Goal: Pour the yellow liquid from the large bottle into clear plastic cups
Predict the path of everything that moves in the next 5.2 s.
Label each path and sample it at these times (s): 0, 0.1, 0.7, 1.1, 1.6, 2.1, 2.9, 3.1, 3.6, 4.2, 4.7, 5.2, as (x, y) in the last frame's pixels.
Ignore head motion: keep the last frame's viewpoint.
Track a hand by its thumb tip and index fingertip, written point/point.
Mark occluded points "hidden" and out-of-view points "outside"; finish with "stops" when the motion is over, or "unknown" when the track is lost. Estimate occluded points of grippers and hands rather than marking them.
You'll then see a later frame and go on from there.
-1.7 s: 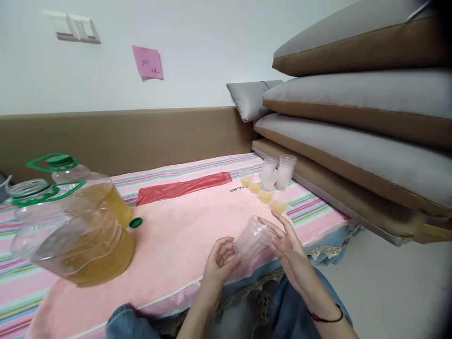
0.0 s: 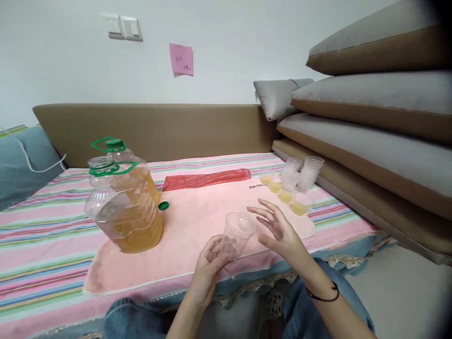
clear plastic cup: (242, 225) (242, 225) (242, 225) (242, 225) (242, 225) (242, 225) (247, 221) (241, 222) (236, 225) (233, 231) stops
clear plastic cup: (237, 235) (240, 237) (246, 240) (334, 191) (319, 198) (319, 198) (319, 198) (319, 198) (319, 198) (319, 198) hidden hidden
left hand: (230, 252)/(229, 239) (234, 253)/(233, 239) (240, 255)/(236, 237) (220, 239)/(219, 243) (226, 235)/(220, 235) (223, 232)/(219, 240) (200, 236)/(202, 242) (197, 236)/(200, 243) (191, 238)/(193, 244) (178, 245)/(183, 248) (62, 238)/(68, 236) (122, 238)/(105, 217)
right hand: (255, 233)/(259, 203) (253, 241)/(259, 202) (256, 243)/(262, 202) (342, 192)/(371, 176) (321, 191)/(336, 181) (338, 183)/(343, 179) (246, 227)/(255, 204) (240, 227)/(250, 204) (235, 232)/(244, 208) (264, 218)/(267, 215) (201, 190)/(201, 192) (117, 191)/(110, 183)

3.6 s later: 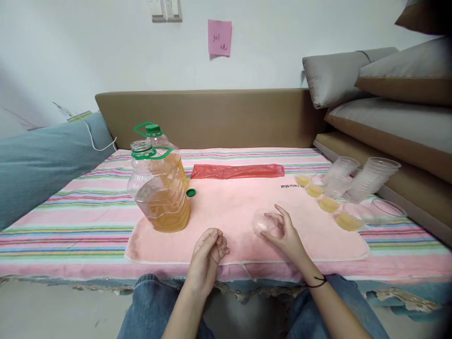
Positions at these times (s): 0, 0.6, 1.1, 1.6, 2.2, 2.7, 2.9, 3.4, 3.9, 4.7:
large uncapped bottle of yellow liquid: (159, 191) (159, 191) (159, 191) (159, 191) (159, 191) (159, 191) (159, 191) (158, 194) (199, 214) (367, 302)
left hand: (219, 231)/(220, 237) (205, 235)/(209, 238) (110, 208)/(114, 207) (155, 216)/(142, 195) (161, 213)/(152, 189) (158, 215)/(152, 190) (159, 215)/(153, 191) (152, 214)/(151, 189) (184, 280)/(204, 209) outside/(390, 310)
right hand: (262, 230)/(275, 206) (300, 223)/(303, 219) (236, 183)/(235, 185) (153, 173)/(147, 164) (161, 180)/(157, 166) (160, 189)/(167, 156) (161, 216)/(180, 174) (152, 214)/(167, 183) (193, 235)/(225, 174) (370, 309)/(407, 250)

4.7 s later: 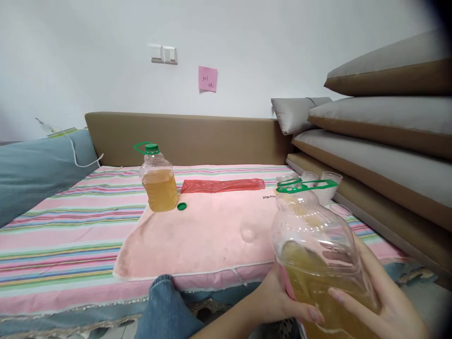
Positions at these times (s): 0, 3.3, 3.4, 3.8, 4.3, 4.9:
large uncapped bottle of yellow liquid: (321, 268) (365, 288) (367, 288) (354, 284) (324, 283) (317, 284)
left hand: (332, 329)/(334, 271) outside/(293, 255) outside/(298, 258) outside/(311, 265) unknown
right hand: (327, 278)/(342, 231) (368, 313)/(391, 263) (367, 313)/(390, 263) (362, 303)/(375, 255) (334, 298)/(335, 248) (324, 290)/(323, 243)

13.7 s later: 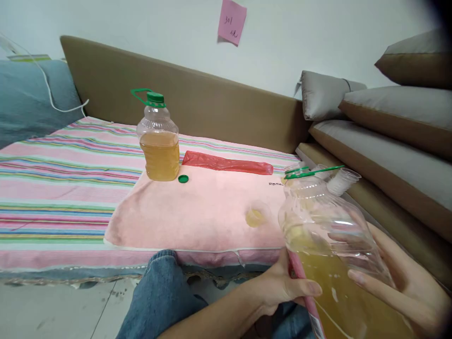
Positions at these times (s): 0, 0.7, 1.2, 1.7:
large uncapped bottle of yellow liquid: (335, 259) (232, 197) (156, 177) (152, 173)
left hand: (328, 298)/(318, 257) (198, 222)/(173, 185) (117, 202)/(113, 200) (148, 199)/(144, 198)
right hand: (345, 265)/(350, 216) (226, 227)/(276, 172) (154, 193)/(190, 154) (148, 187)/(182, 152)

